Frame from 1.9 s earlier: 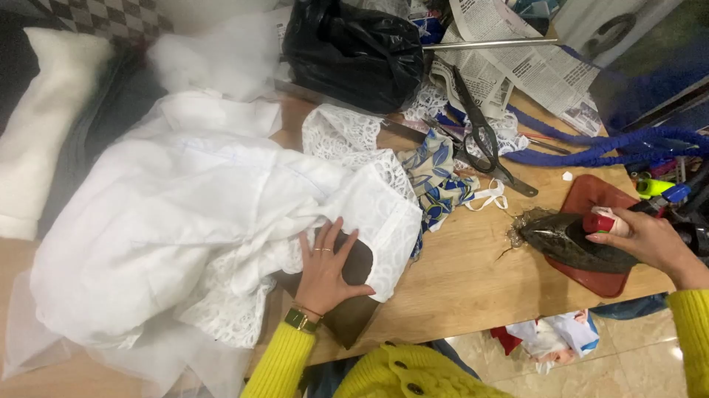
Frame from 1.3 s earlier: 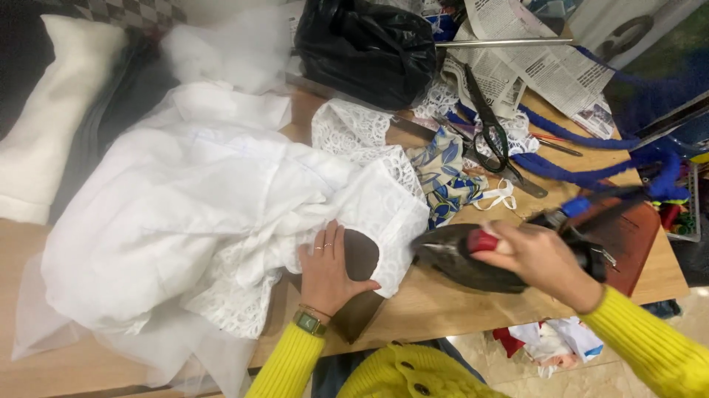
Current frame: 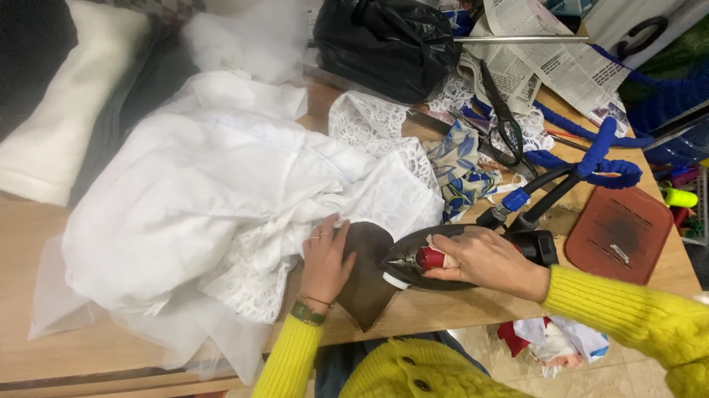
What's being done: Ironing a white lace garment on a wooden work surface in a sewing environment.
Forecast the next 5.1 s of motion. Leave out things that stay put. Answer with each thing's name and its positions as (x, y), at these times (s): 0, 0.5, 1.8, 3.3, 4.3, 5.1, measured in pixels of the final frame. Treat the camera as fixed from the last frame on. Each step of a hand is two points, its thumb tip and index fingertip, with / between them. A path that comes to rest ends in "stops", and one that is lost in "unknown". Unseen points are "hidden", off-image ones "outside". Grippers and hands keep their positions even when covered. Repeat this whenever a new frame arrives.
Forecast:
black steam iron with red handle: (456, 259) (435, 229) (452, 239) (604, 229) stops
brown rounded pressing pad: (366, 269) (366, 269) (366, 269) (366, 269) (366, 269) (368, 249)
left hand: (353, 255)/(347, 222) (343, 246)/(344, 224) (321, 235)/(321, 231) (305, 259)/(295, 244) (226, 235)/(197, 216) (368, 175)/(339, 168)
right hand: (429, 279)/(439, 250) (408, 236)/(423, 211) (418, 249)/(432, 224) (568, 194)/(585, 186) (450, 146)/(439, 147) (395, 297)/(401, 297)

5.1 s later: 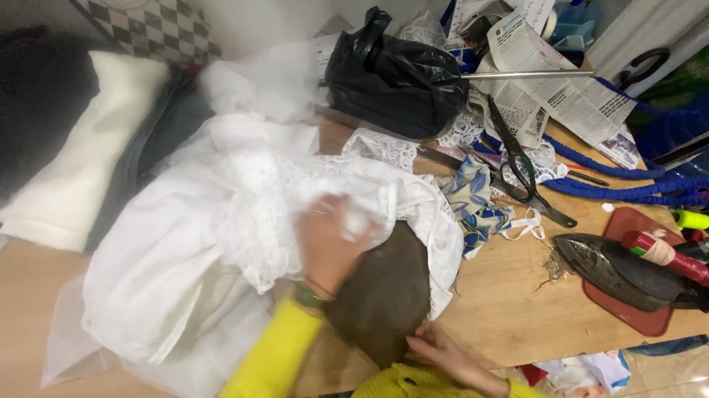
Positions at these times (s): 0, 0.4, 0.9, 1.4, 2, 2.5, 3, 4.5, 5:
black steam iron with red handle: (623, 269) (623, 269) (623, 269) (623, 269) (623, 269) (623, 269) (623, 269) (628, 269) (556, 270)
brown rounded pressing pad: (382, 287) (379, 286) (428, 332) (375, 296) (358, 295) (347, 309) (364, 285) (346, 293) (346, 293)
left hand: (384, 221)/(354, 212) (335, 214)/(328, 206) (282, 257)/(281, 248) (330, 327)/(321, 279) (344, 341)/(309, 337) (321, 351)/(326, 318) (332, 300)/(338, 294) (427, 314)/(407, 274) (427, 313)/(405, 276)
right hand: (411, 338)/(417, 338) (399, 319)/(396, 291) (477, 321)/(458, 305) (413, 292)/(393, 261) (398, 286)/(389, 260) (422, 279)/(421, 251) outside/(368, 362) (623, 255)/(630, 229) (540, 258)/(543, 239)

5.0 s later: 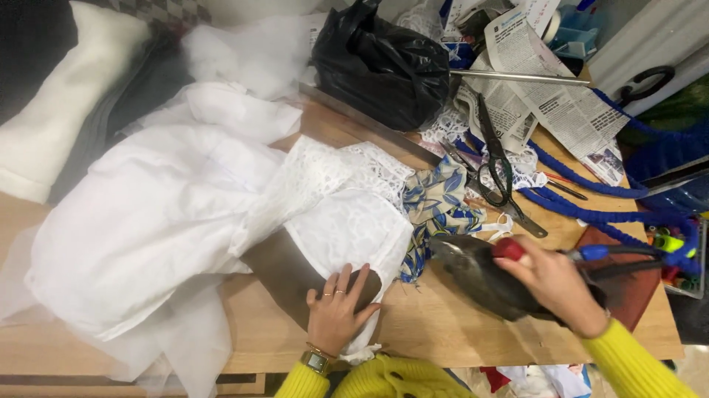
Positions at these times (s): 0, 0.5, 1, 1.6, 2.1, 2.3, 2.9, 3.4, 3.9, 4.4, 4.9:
black steam iron with red handle: (510, 276) (451, 252) (432, 275) (414, 292) (402, 302) (418, 308) (437, 282) (431, 276) (445, 284) (457, 275) (444, 312)
left hand: (382, 306)/(364, 267) (376, 302)/(360, 270) (369, 300)/(347, 275) (329, 305)/(325, 290) (328, 293)/(324, 286) (337, 291)/(333, 283) (323, 288)/(327, 286) (322, 291)/(321, 288) stops
right hand: (502, 264)/(508, 246) (444, 244)/(455, 224) (425, 274)/(436, 254) (403, 302)/(416, 276) (392, 318)/(406, 285) (406, 311)/(415, 282) (425, 278)/(442, 256) (421, 274)/(435, 246) (436, 263)/(448, 250) (443, 253)/(453, 241) (426, 305)/(430, 279)

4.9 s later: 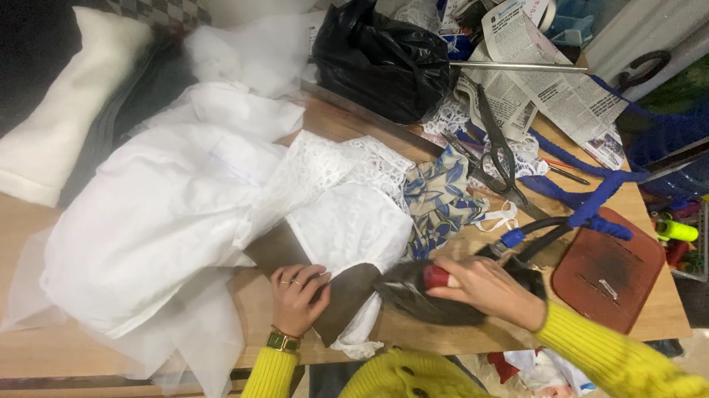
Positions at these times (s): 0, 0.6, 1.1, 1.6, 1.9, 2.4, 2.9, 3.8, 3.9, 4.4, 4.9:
black steam iron with red handle: (452, 290) (599, 261) stops
brown rounded pressing pad: (310, 268) (310, 268) (318, 278) (319, 292) (324, 295) (361, 279) (386, 283) stops
left hand: (327, 282)/(329, 277) (311, 275)/(280, 256) (308, 282)/(293, 270) (302, 300)/(312, 288) (301, 311)/(308, 299) (364, 322)/(374, 339) (375, 268)/(381, 251) (396, 245)/(386, 204) (398, 244)/(389, 205) (397, 247)/(395, 214) (401, 255)/(389, 210)
right hand: (433, 290)/(436, 266) (607, 229)/(613, 234) (518, 236)/(526, 234) (394, 284)/(388, 276) (431, 226)/(426, 210) (417, 184)/(403, 188) (419, 185)/(414, 170) (417, 196)/(415, 184) (403, 188)/(403, 176) (406, 182)/(399, 172) (456, 230)/(460, 202)

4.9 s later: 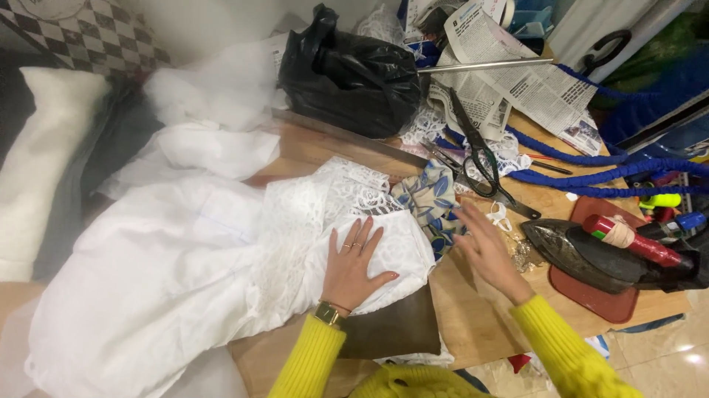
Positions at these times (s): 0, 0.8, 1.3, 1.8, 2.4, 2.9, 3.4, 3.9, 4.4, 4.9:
white lace garment: (213, 254) (209, 253) (204, 259) (192, 257) (209, 243) (200, 248) (194, 257) (209, 263) (213, 258) (214, 256)
brown rounded pressing pad: (393, 315) (376, 305) (364, 311) (356, 330) (459, 275) (456, 294) (460, 280) stops
left hand: (400, 275)/(382, 231) (365, 253)/(359, 248) (351, 241)/(350, 239) (313, 192)/(307, 185) (143, 161)/(142, 167) (208, 189)/(189, 164) (292, 207)/(302, 189) (350, 218)/(348, 213) (346, 215)/(342, 227) (349, 218)/(345, 219)
right hand: (451, 241)/(450, 211) (404, 323)/(413, 288) (383, 317)/(400, 279) (399, 331)/(397, 288) (516, 300)/(511, 279) (441, 268)/(449, 242) (377, 276)/(371, 275) (432, 260)/(425, 253) (437, 256)/(432, 263) (442, 260)/(437, 266)

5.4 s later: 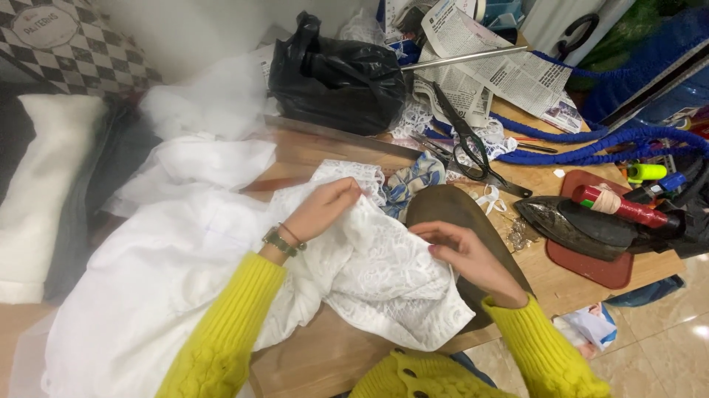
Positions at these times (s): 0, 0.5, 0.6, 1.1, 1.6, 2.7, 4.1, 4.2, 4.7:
white lace garment: (222, 263) (221, 264) (222, 263) (227, 261) (228, 261) (209, 293) (128, 253) (152, 262) (149, 249)
left hand: (360, 192)/(359, 204) (337, 161)/(341, 162) (334, 152)/(330, 151) (414, 250)/(412, 242) (394, 248)/(379, 247) (296, 309)/(293, 294) outside (58, 257)/(46, 224) (343, 234)/(332, 220)
right hand: (427, 250)/(411, 228) (417, 273)/(413, 230) (416, 287)/(424, 231) (440, 252)/(435, 233) (444, 249)/(443, 231) (340, 233)/(317, 194) (403, 173)/(408, 160) (410, 198)/(406, 175) (495, 270)/(508, 252)

